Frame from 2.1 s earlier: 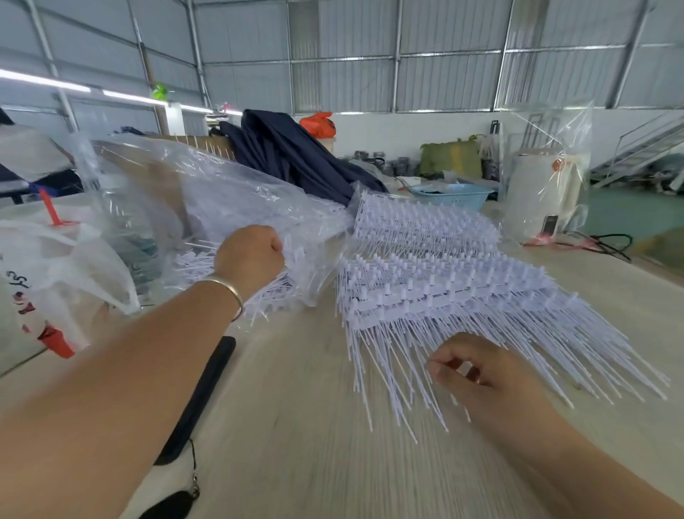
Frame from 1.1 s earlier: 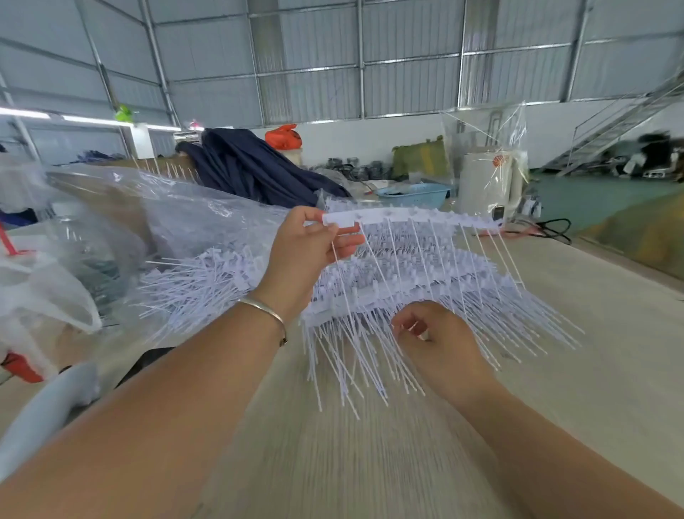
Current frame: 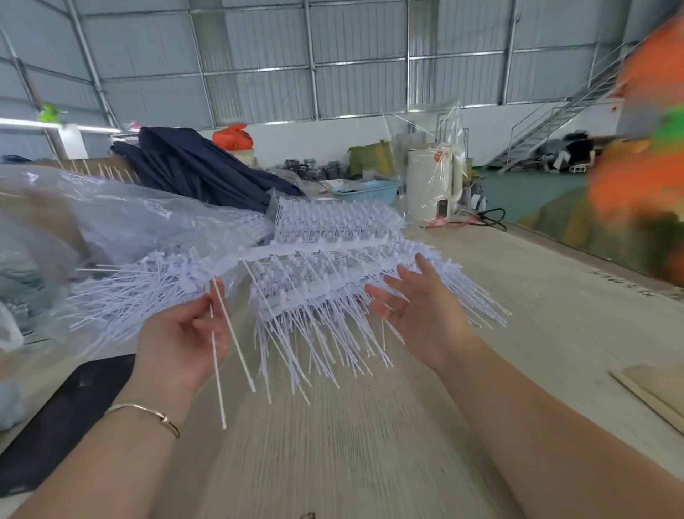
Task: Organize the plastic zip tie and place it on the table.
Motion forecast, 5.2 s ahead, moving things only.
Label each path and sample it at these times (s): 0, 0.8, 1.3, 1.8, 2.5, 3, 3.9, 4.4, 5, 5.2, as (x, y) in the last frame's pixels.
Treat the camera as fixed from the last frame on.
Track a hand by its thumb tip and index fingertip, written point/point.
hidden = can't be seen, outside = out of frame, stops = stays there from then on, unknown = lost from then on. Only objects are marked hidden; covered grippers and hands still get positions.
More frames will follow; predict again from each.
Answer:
white plastic zip tie set: (315, 255) (339, 300) (355, 331) (377, 347) (333, 329) (345, 328) (347, 335) (338, 329) stops
left hand: (215, 304)/(217, 282) (236, 316)/(230, 318) (255, 328)/(259, 325) (301, 322)/(304, 320) (309, 317)/(309, 309) (320, 311)/(318, 319) (309, 328)/(273, 317) (319, 312)/(313, 321) (312, 303)/(317, 310) (327, 309)/(338, 322)
right hand: (392, 271)/(413, 250) (385, 298)/(377, 296) (395, 331)/(396, 340) (336, 307)/(345, 333) (326, 307)/(340, 324) (339, 301)/(337, 313) (341, 318)/(342, 309) (334, 310)/(340, 294) (336, 294)/(355, 315) (326, 300)/(334, 323)

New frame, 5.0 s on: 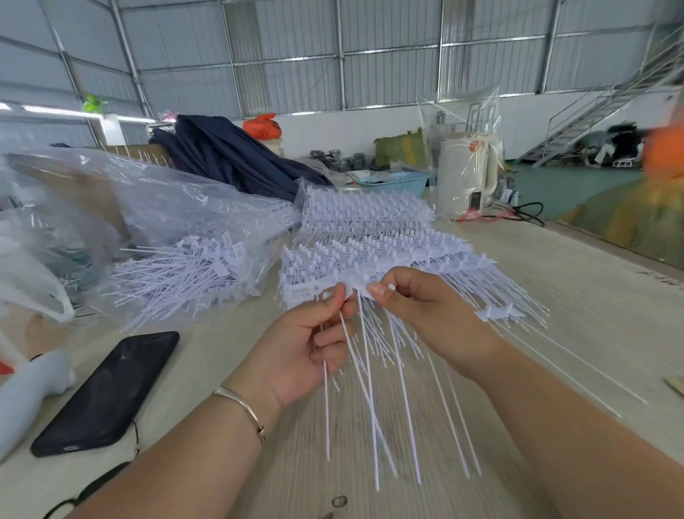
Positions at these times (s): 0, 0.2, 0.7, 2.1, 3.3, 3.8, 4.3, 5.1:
white plastic zip tie set: (374, 308) (375, 311) (374, 305) (371, 311) (370, 328) (378, 327) (373, 322) (373, 299)
left hand: (347, 290)/(351, 297) (361, 296)/(372, 310) (337, 280)/(329, 305) (363, 294)/(360, 312) (341, 322)/(319, 326) (354, 317)/(324, 332) (344, 302)/(336, 318) (359, 307)/(356, 300)
right hand: (370, 282)/(388, 305) (361, 288)/(367, 311) (380, 286)/(379, 286) (375, 294)/(371, 290) (369, 310)/(364, 312) (386, 310)/(369, 308) (378, 304)/(370, 303) (403, 286)/(392, 283)

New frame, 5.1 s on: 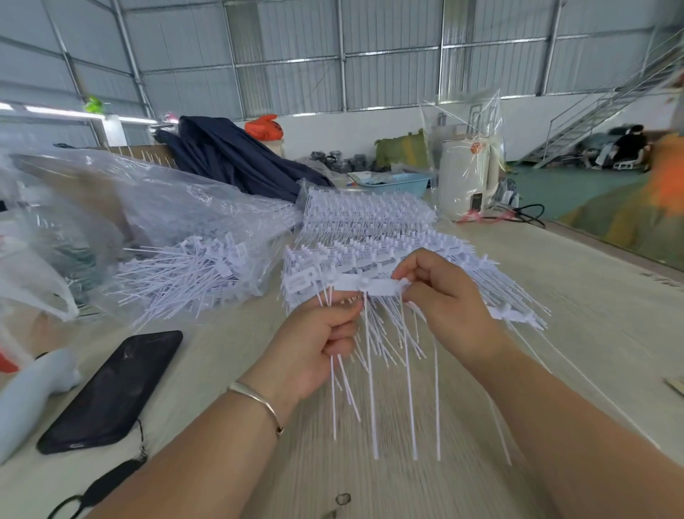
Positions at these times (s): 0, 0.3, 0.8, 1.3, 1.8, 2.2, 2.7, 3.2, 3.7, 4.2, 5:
white plastic zip tie set: (376, 300) (372, 314) (375, 303) (375, 301) (375, 307) (372, 298) (374, 298) (373, 305) (373, 306) (377, 306) (375, 316)
left hand: (363, 307)/(360, 300) (347, 270)/(347, 306) (357, 297)/(337, 302) (370, 298)/(355, 303) (378, 302)/(374, 316) (356, 289)/(347, 306) (360, 302)/(341, 292) (360, 284)/(344, 300) (363, 300)/(334, 305) (370, 290)/(366, 305) (361, 305)/(339, 317)
right hand: (406, 286)/(395, 283) (388, 295)/(377, 297) (393, 280)/(399, 300) (386, 270)/(395, 294) (374, 294)/(367, 310) (385, 270)/(397, 294) (406, 286)/(396, 285) (397, 290)/(383, 290) (385, 288)/(390, 304) (382, 279)/(387, 322) (380, 303)/(384, 305)

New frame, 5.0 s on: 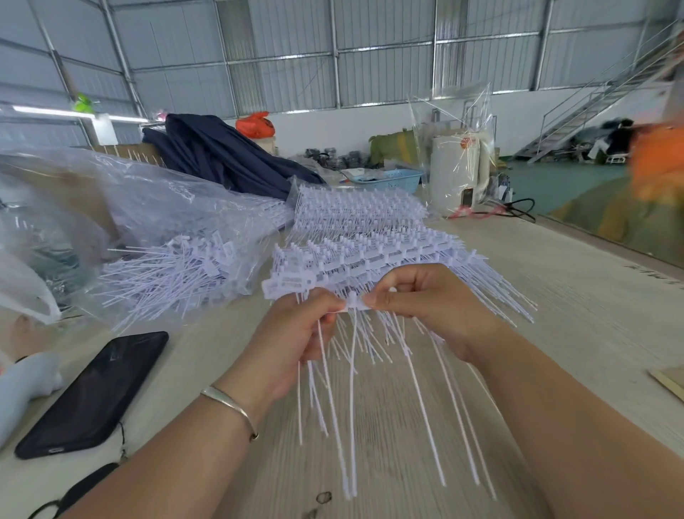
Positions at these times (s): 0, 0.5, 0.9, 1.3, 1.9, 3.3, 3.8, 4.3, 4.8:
left hand: (344, 302)/(321, 315) (344, 283)/(346, 304) (339, 296)/(337, 315) (325, 296)/(310, 313) (344, 308)/(345, 293) (356, 307)/(366, 296) (343, 305)/(342, 315) (348, 292)/(356, 303) (331, 318)/(325, 333)
right hand: (361, 300)/(367, 302) (366, 286)/(369, 295) (364, 294)/(368, 304) (387, 290)/(390, 300) (378, 308)/(361, 303) (352, 298)/(353, 310) (359, 293)/(391, 297) (371, 284)/(376, 307) (383, 292)/(393, 310)

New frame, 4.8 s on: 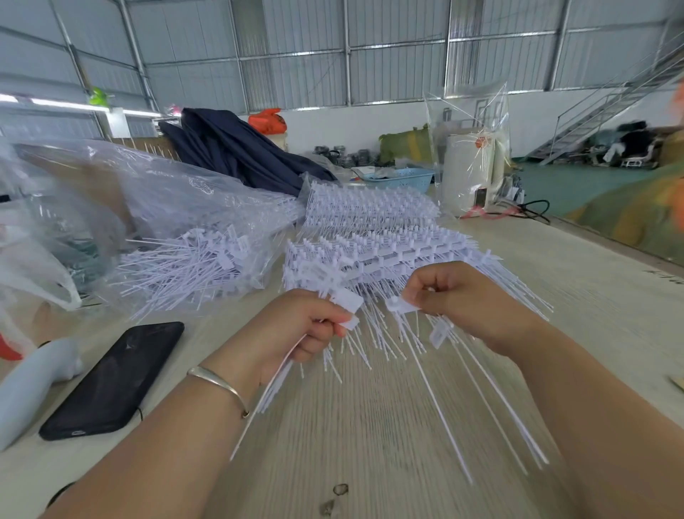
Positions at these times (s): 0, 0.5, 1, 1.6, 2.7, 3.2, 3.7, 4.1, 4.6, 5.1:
white plastic zip tie set: (369, 317) (358, 301) (363, 306) (363, 299) (364, 307) (339, 301) (343, 308) (344, 303) (354, 312) (341, 308)
left hand: (347, 313)/(342, 328) (351, 269)/(347, 302) (379, 285)/(378, 299) (362, 282)/(357, 297) (375, 293)/(352, 301) (351, 266)/(342, 289) (374, 301)/(372, 299) (362, 283)/(340, 298) (381, 286)/(383, 306) (373, 292)/(358, 316)
right hand: (400, 289)/(411, 307) (397, 269)/(386, 274) (375, 280)/(378, 291) (393, 277)/(397, 294) (393, 290)/(408, 301) (418, 285)/(404, 276) (381, 310)/(371, 291) (388, 284)/(393, 292) (381, 294)/(374, 297) (397, 297)/(398, 299)

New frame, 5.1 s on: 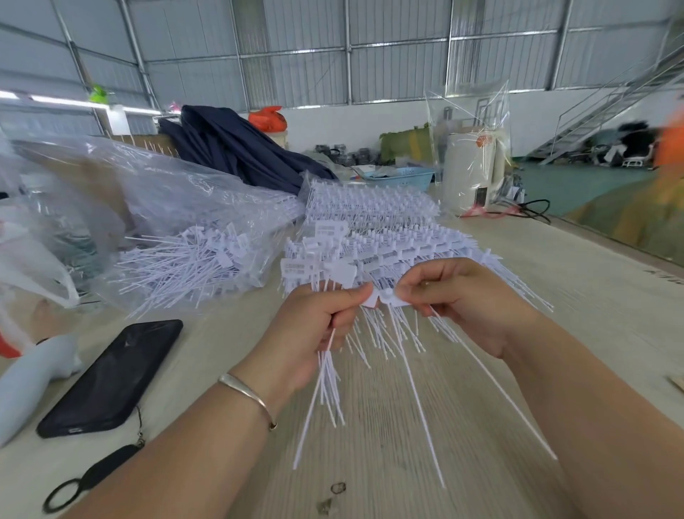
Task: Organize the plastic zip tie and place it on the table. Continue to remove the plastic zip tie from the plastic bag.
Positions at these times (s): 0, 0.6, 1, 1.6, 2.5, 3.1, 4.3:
white plastic zip tie set: (340, 306) (332, 305) (336, 305) (343, 311) (332, 309) (342, 315) (187, 233)
left hand: (372, 290)/(357, 315) (365, 281)/(346, 293) (367, 285)/(369, 294) (386, 293)/(384, 316) (372, 298)/(368, 312) (353, 278)/(361, 310) (176, 230)/(177, 239)
right hand: (396, 296)/(397, 298) (402, 296)/(387, 280) (396, 288)/(388, 277) (385, 304)/(379, 283) (402, 291)/(393, 273) (385, 291)/(385, 283) (363, 320)/(360, 288)

